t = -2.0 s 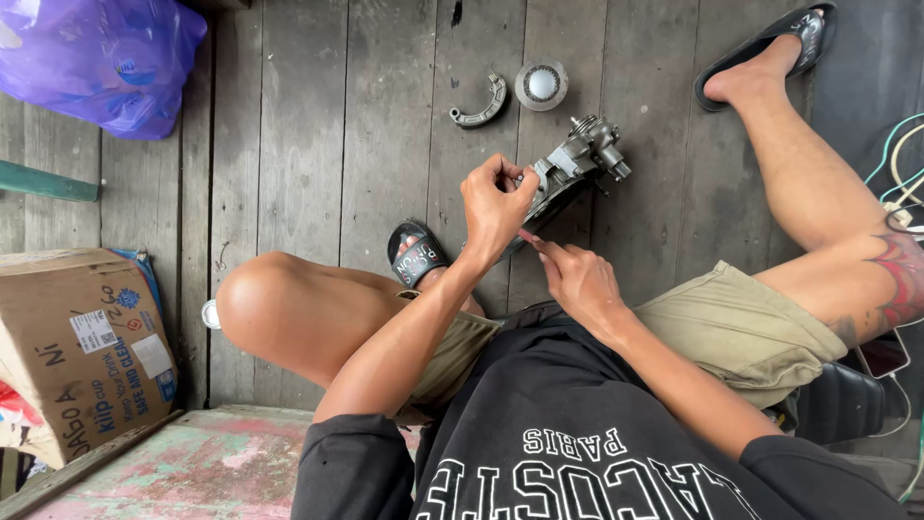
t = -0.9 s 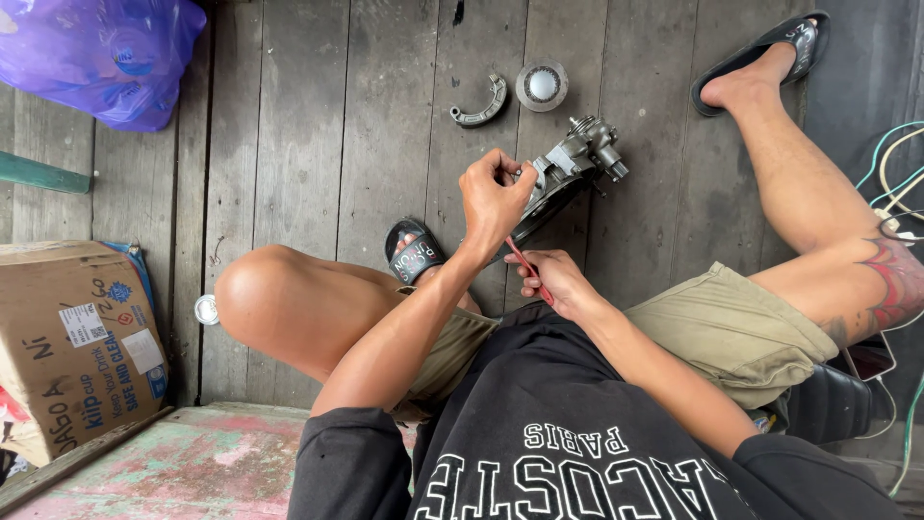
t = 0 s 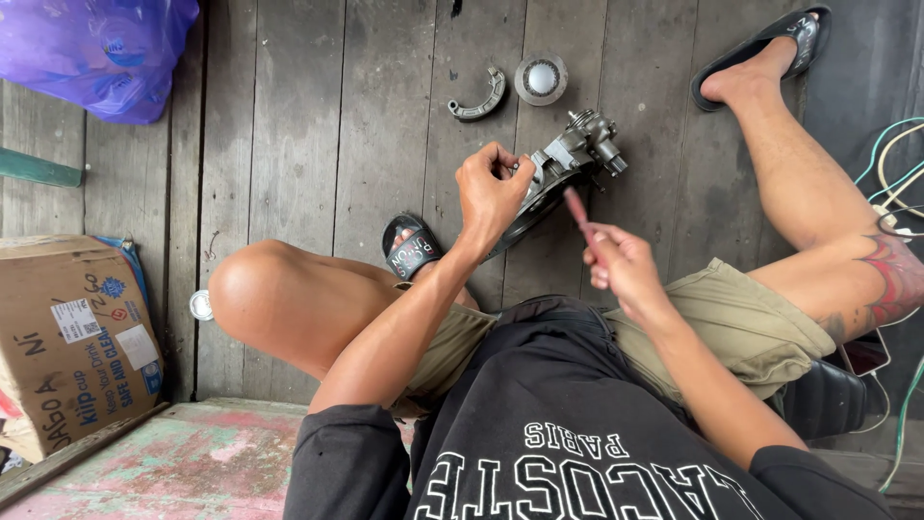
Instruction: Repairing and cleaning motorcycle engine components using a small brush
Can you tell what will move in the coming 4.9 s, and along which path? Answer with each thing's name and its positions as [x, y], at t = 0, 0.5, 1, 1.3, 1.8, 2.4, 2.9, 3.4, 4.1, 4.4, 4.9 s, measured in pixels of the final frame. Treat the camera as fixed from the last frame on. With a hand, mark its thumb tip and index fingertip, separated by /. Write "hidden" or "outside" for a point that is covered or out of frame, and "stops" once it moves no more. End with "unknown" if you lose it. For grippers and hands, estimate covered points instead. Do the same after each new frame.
small red brush: [583, 222] [533, 231] [534, 230] [555, 209] [568, 182] [594, 174] [575, 180] [590, 222] [554, 213] [574, 199] [575, 200]
right hand: [597, 232]/[582, 224] [547, 247]/[539, 240] [552, 247]/[541, 240] [574, 227]/[563, 218] [582, 202]/[575, 197] [612, 198]/[603, 183] [591, 203]/[581, 195] [603, 240]/[597, 232] [561, 227]/[561, 226] [579, 216]/[578, 211] [585, 223]/[581, 214]

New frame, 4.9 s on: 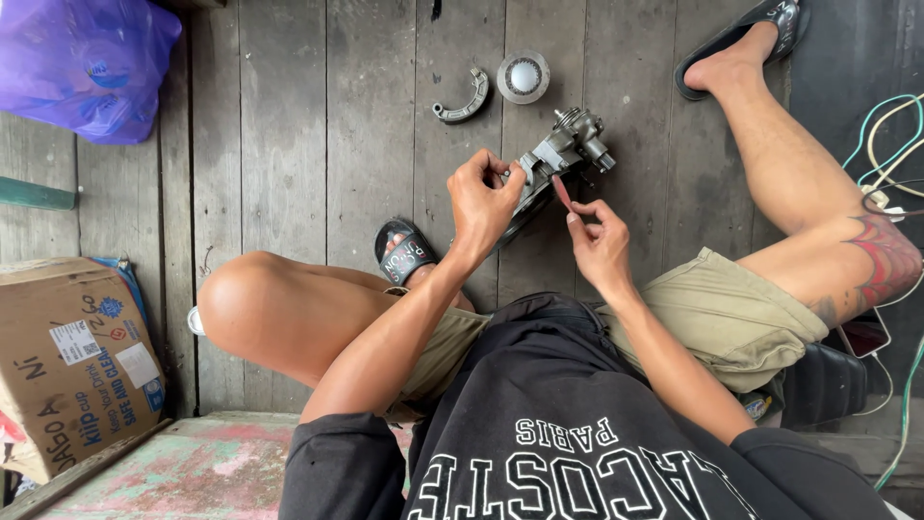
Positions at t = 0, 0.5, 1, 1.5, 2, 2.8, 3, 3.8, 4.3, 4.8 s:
small red brush: [564, 198] [564, 198] [582, 198] [578, 191] [568, 192] [557, 196] [560, 195] [570, 186] [576, 205] [580, 217]
left hand: [513, 169]/[508, 179] [509, 167]/[504, 177] [513, 169]/[508, 180] [522, 176]/[517, 188] [524, 179]/[519, 190] [524, 179]/[517, 189] [526, 182]/[520, 192] [526, 178]/[519, 190] [520, 180]/[515, 191] [510, 169]/[505, 181]
right hand: [576, 221]/[572, 212] [573, 217]/[571, 210] [589, 215]/[588, 206] [578, 191]/[584, 189] [569, 197]/[575, 196] [558, 210]/[558, 207] [562, 205]/[557, 198] [572, 196]/[568, 188] [585, 224]/[583, 214] [576, 226]/[587, 204]

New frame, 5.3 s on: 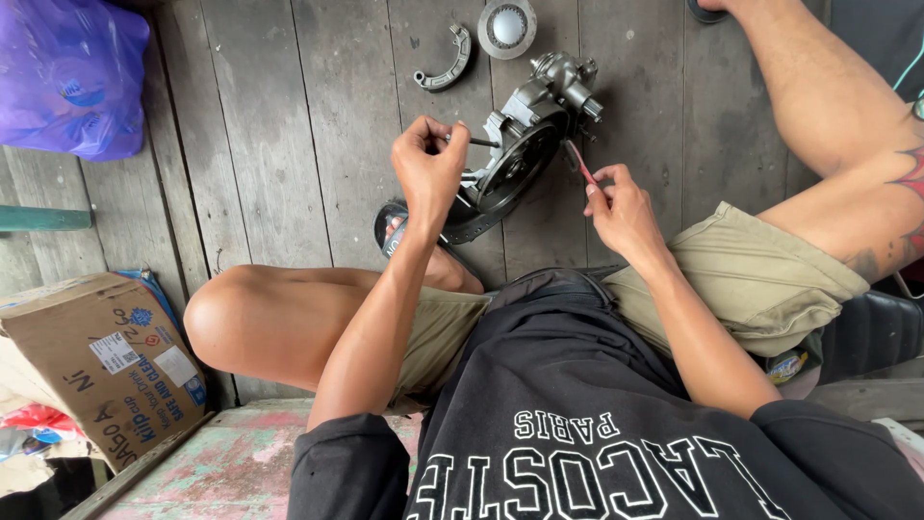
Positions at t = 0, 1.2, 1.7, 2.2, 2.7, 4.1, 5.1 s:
small red brush: [583, 169] [568, 154] [521, 216] [548, 181] [569, 175] [524, 193] [490, 219]
left hand: [457, 129]/[453, 142] [469, 143]/[465, 157] [471, 143]/[466, 157] [473, 144]/[468, 158] [473, 145]/[468, 156] [455, 133]/[453, 149] [455, 134]/[453, 149]
right hand: [593, 191]/[594, 181] [573, 169]/[569, 163] [524, 217]/[520, 215] [559, 196]/[560, 201] [581, 188]/[577, 191] [535, 206]/[544, 209] [499, 232]/[495, 230]

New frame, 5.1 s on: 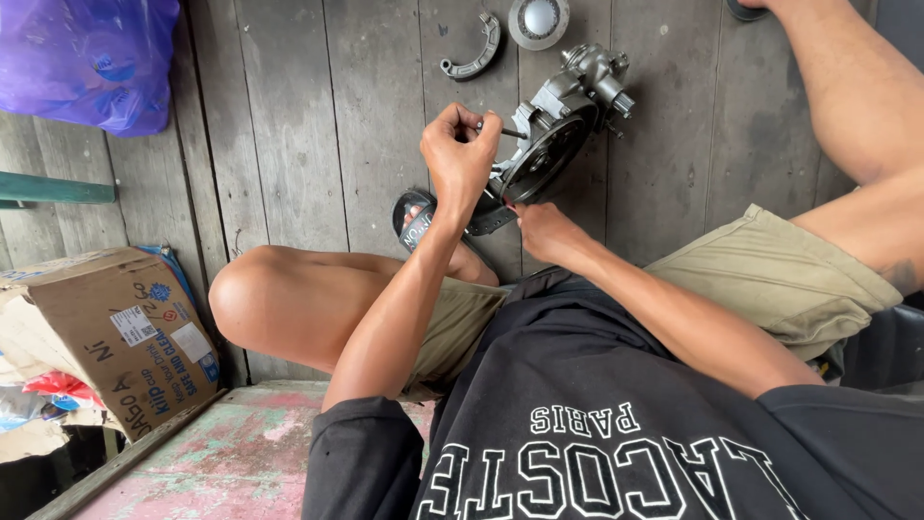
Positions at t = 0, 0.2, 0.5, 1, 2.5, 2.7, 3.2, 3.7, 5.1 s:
small red brush: [514, 208] [522, 207] [520, 213] [515, 211] [526, 177] [528, 177] [554, 150] [518, 179] [519, 155]
left hand: [486, 117]/[483, 132] [489, 118]/[484, 134] [491, 120]/[486, 136] [488, 121]/[483, 136] [469, 106]/[461, 125] [467, 106]/[459, 125] [468, 106]/[460, 124] [466, 108]/[458, 121] [453, 103]/[447, 119]
right hand: [523, 221]/[519, 219] [532, 238]/[528, 234] [527, 229]/[521, 228] [525, 223]/[515, 218] [547, 186]/[537, 179] [549, 185]/[539, 176] [572, 160]/[561, 151] [529, 186]/[514, 205] [523, 165]/[509, 185]

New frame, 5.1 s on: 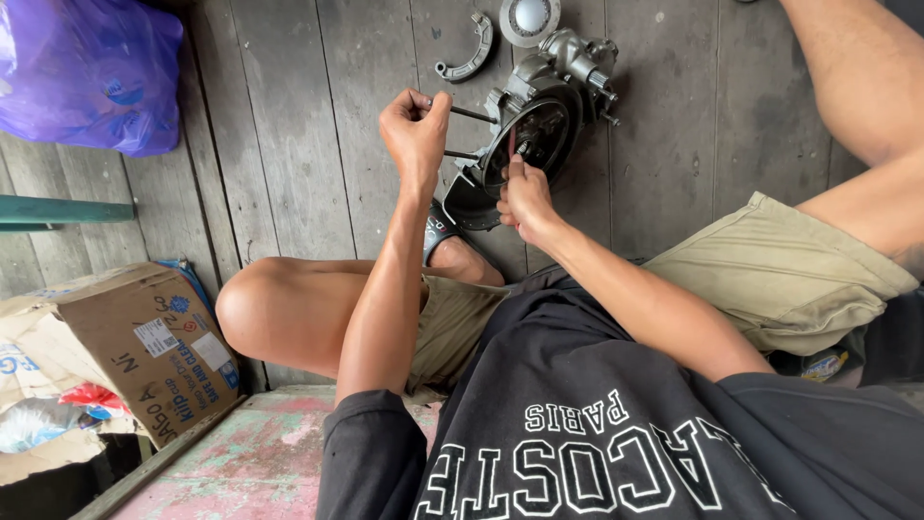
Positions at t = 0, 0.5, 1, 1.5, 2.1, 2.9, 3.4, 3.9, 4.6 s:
small red brush: [513, 147] [543, 178] [510, 154] [514, 147] [500, 184] [501, 166] [502, 162] [503, 171] [500, 188]
left hand: [438, 101]/[434, 117] [412, 119]/[406, 134] [416, 126]/[411, 140] [419, 128]/[416, 140] [417, 128]/[412, 141] [418, 131]/[414, 145] [425, 135]/[422, 148] [421, 136]/[417, 149] [411, 134]/[406, 149]
right hand: [517, 156]/[504, 178] [545, 202]/[548, 178] [522, 174]/[506, 161] [525, 167]/[514, 155] [512, 205]/[505, 195] [509, 178]/[502, 177] [505, 177]/[502, 175] [507, 185]/[503, 184] [510, 200]/[505, 198]

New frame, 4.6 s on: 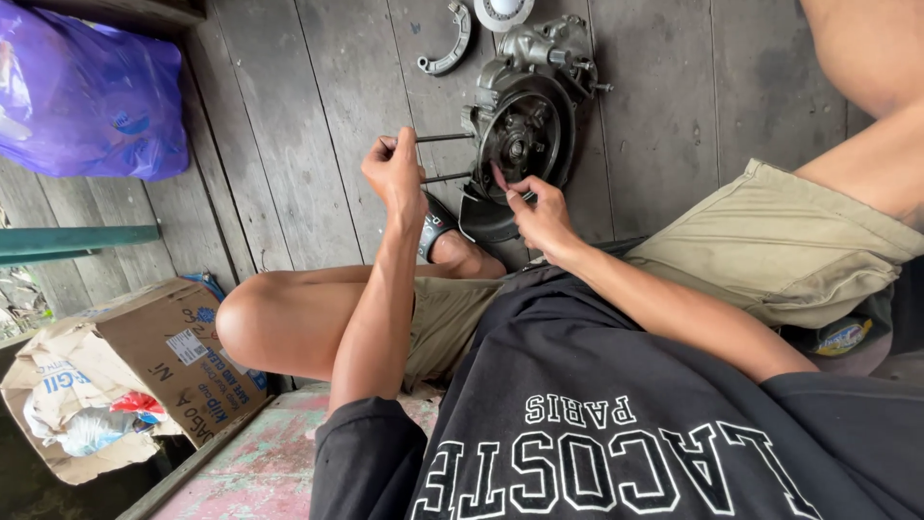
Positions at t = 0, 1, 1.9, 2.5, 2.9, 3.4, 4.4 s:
small red brush: [502, 181] [517, 179] [529, 152] [517, 167] [524, 146] [521, 171] [521, 176]
right hand: [513, 192]/[508, 190] [536, 183]/[535, 182] [547, 159]/[545, 157] [535, 172]/[534, 170] [539, 157]/[536, 155] [541, 176]/[533, 175] [539, 187]/[536, 184]

